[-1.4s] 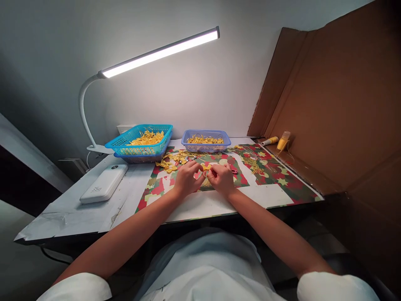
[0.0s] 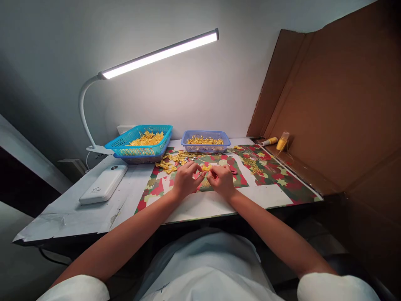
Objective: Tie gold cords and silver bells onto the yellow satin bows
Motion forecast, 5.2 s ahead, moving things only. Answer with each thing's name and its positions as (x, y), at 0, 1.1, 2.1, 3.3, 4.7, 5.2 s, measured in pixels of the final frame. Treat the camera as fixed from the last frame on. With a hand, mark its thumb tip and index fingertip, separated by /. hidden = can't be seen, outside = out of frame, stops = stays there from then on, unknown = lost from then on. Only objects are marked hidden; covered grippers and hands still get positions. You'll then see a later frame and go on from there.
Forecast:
red thread snips: (234, 172) (234, 172) (234, 172) (234, 172) (222, 169) (215, 171)
left hand: (205, 171)/(201, 174) (206, 173)/(204, 175) (202, 174)/(201, 176) (203, 172)/(198, 178) (207, 177)/(209, 162) (206, 173)/(205, 159)
right hand: (210, 172)/(212, 179) (208, 174)/(211, 179) (208, 174)/(212, 179) (210, 173)/(210, 179) (221, 172)/(224, 172) (214, 173)/(216, 174)

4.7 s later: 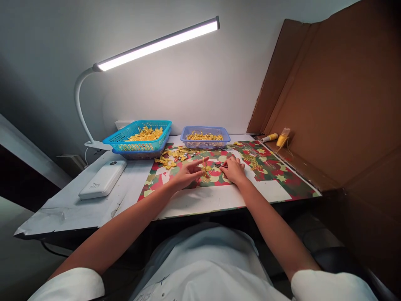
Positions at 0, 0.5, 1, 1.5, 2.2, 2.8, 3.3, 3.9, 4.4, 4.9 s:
red thread snips: (222, 165) (214, 166) (214, 166) (218, 160) (228, 165) (236, 170) stops
left hand: (207, 172)/(209, 158) (206, 169)/(205, 155) (206, 170)/(206, 156) (206, 170)/(205, 157) (207, 171)/(209, 161) (208, 174)/(210, 162) (207, 171)/(208, 163) (208, 173)/(207, 161) (207, 172)/(205, 172) (207, 172)/(203, 170)
right hand: (221, 168)/(224, 168) (214, 168)/(216, 169) (214, 169)/(215, 171) (220, 162)/(220, 163) (227, 166)/(229, 166) (209, 166)/(212, 170) (208, 168)/(211, 171) (207, 172)/(210, 173) stops

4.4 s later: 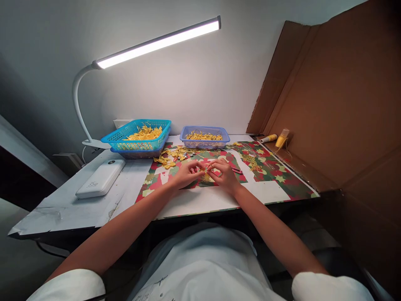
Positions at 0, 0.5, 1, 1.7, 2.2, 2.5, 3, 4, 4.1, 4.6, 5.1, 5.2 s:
yellow satin bow with gold cord: (206, 171) (205, 171) (204, 167) (203, 166) (205, 166) (205, 165) (223, 137) hidden hidden hidden hidden hidden
thin gold cord with silver bell: hidden hidden hidden hidden hidden hidden hidden hidden hidden (203, 151) (199, 159) (199, 159)
left hand: (206, 172)/(204, 172) (207, 172)/(202, 170) (204, 168)/(202, 164) (202, 166)/(201, 162) (202, 170)/(203, 167) (196, 170)/(199, 163) (195, 169)/(197, 170) (190, 167)/(193, 165) (199, 170)/(201, 167) (197, 160)/(191, 167) stops
right hand: (207, 171)/(207, 174) (206, 171)/(206, 174) (207, 169)/(210, 172) (205, 169)/(209, 171) (205, 168)/(206, 172) (209, 170)/(210, 173) (222, 134)/(223, 139) (193, 170)/(199, 172) (197, 159)/(202, 163) (205, 152)/(205, 152) (198, 159)/(201, 162) (198, 160)/(201, 162)

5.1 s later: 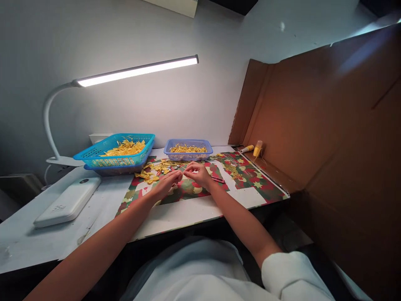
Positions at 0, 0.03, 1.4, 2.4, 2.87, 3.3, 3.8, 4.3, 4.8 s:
left hand: (182, 173)/(178, 181) (181, 171)/(177, 179) (185, 176)/(183, 179) (180, 177)/(177, 181) (181, 178)/(178, 181) (179, 176)/(178, 178) (180, 173)/(176, 180) (177, 170)/(177, 168) (180, 171)/(179, 169)
right hand: (182, 172)/(185, 175) (182, 173)/(185, 175) (181, 176)/(183, 176) (183, 179)/(185, 180) (182, 175)/(183, 179) (183, 175)/(180, 177) (184, 173)/(184, 176) (184, 178)/(183, 181) (178, 176)/(178, 180)

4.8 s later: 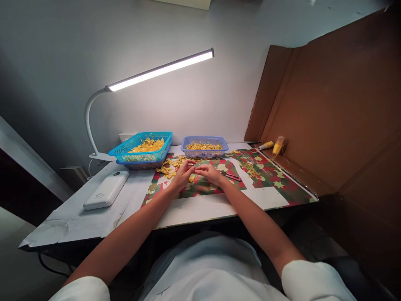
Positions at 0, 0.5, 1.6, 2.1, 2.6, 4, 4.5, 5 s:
left hand: (197, 167)/(196, 165) (195, 166)/(193, 164) (199, 169)/(198, 173) (205, 170)/(205, 170) (205, 171)/(204, 172) (199, 168)/(199, 169) (204, 170)/(204, 171) (204, 173)/(204, 173)
right hand: (195, 171)/(195, 175) (198, 173)/(198, 179) (205, 162)/(202, 165) (199, 163)/(195, 164) (199, 161)/(194, 162) (201, 165)/(198, 165) unknown

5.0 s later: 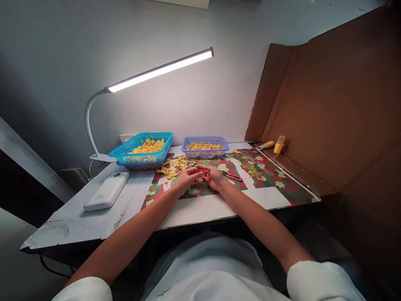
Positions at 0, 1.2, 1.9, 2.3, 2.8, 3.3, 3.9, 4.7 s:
thin gold cord with silver bell: (201, 170) (197, 170) (199, 169) (199, 169) (198, 169) (195, 168) (191, 165) (191, 164)
left hand: (204, 173)/(204, 173) (198, 166)/(197, 167) (199, 173)/(201, 173) (201, 173)/(200, 171) (198, 169)/(199, 171) (198, 165)/(196, 167) (192, 161)/(190, 165) (192, 162)/(191, 164)
right hand: (199, 163)/(194, 163) (195, 171)/(193, 170) (199, 168)/(198, 169) (198, 168)/(197, 170) (198, 169)/(198, 170) (197, 172)/(196, 174) (194, 175)/(194, 180) (226, 177)/(232, 176)

